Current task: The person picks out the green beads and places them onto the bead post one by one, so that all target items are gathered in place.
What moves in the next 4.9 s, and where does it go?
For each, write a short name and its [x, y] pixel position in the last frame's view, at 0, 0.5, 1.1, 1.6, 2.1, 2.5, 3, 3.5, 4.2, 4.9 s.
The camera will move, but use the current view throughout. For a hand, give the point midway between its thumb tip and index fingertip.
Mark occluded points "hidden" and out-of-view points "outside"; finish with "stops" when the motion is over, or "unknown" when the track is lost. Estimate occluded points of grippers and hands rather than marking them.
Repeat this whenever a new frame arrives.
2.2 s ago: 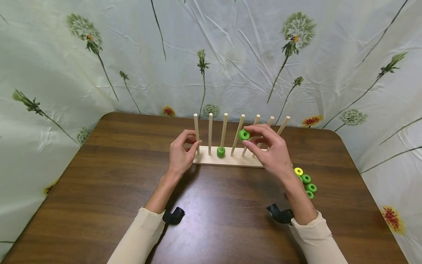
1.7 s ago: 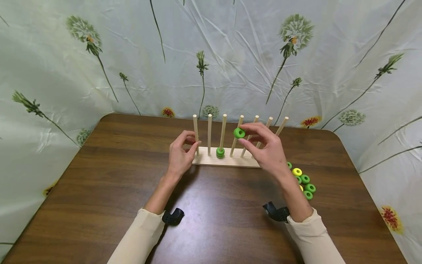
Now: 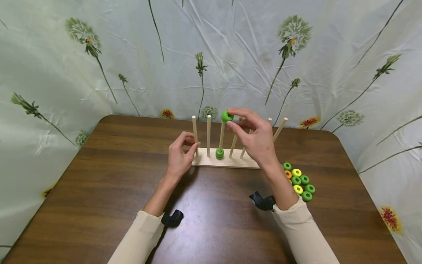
green bead: [227, 116] [224, 118] [220, 148] stops
right hand: [226, 119] [225, 118] [237, 124] [246, 135] [255, 144] [261, 149] [267, 153] [275, 154] [289, 156] [288, 161]

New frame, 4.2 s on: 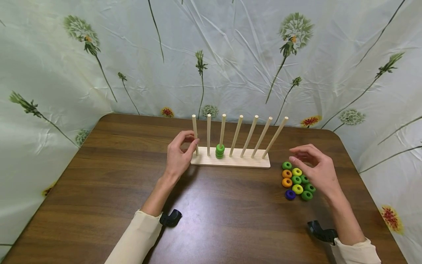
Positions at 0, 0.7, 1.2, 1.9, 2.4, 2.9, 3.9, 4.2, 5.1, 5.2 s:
green bead: [287, 166] [287, 166] [287, 166] [287, 166] [286, 164] [285, 154] [282, 138] [280, 138] [269, 136] [267, 136]
right hand: [290, 156] [289, 161] [288, 164] [287, 163] [284, 164] [285, 152] [281, 138] [279, 138] [269, 138] [267, 138]

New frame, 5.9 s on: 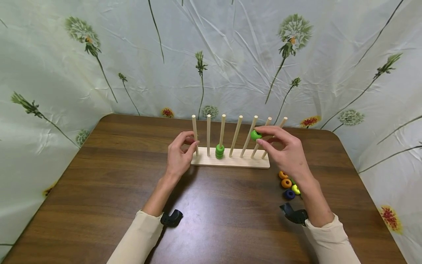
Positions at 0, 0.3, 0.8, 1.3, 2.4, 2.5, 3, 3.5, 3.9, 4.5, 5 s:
green bead: [256, 135] [250, 134] [245, 133] [240, 129] [229, 117] [229, 116] [225, 114] [220, 144] stops
right hand: [257, 136] [251, 136] [245, 135] [240, 131] [228, 119] [227, 118] [224, 116] [225, 118] [233, 124] [247, 133] [257, 140]

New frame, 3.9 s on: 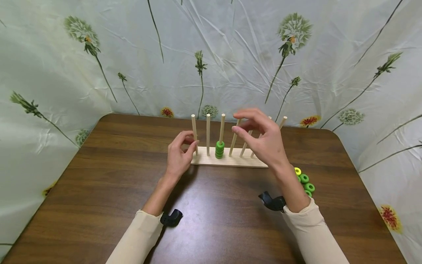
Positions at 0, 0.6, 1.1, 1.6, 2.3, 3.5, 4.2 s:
right hand: [233, 124] [247, 133] [256, 140] [261, 147] [273, 153] [295, 164] [300, 173]

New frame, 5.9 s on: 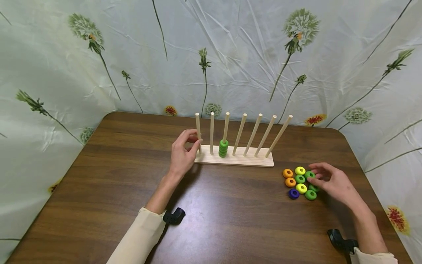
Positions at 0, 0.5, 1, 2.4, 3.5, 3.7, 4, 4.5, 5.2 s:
green bead: [310, 176] [312, 168] [308, 160] [283, 150] [257, 140] [255, 137] [251, 134] [243, 131] [234, 126]
right hand: [308, 174] [310, 165] [308, 158] [283, 151] [257, 142] [255, 139] [251, 136] [244, 133] [235, 127]

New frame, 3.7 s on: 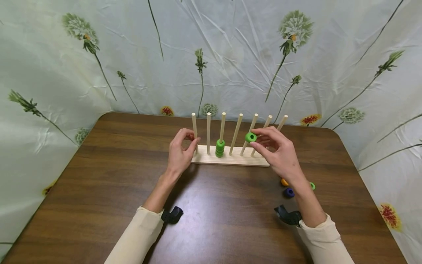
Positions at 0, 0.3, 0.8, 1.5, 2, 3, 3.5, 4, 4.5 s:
green bead: [251, 137] [247, 134] [240, 131] [230, 126] [227, 118] [225, 113] [222, 138] stops
right hand: [251, 139] [247, 136] [240, 133] [231, 127] [227, 120] [224, 116] [225, 118] [235, 124] [254, 138]

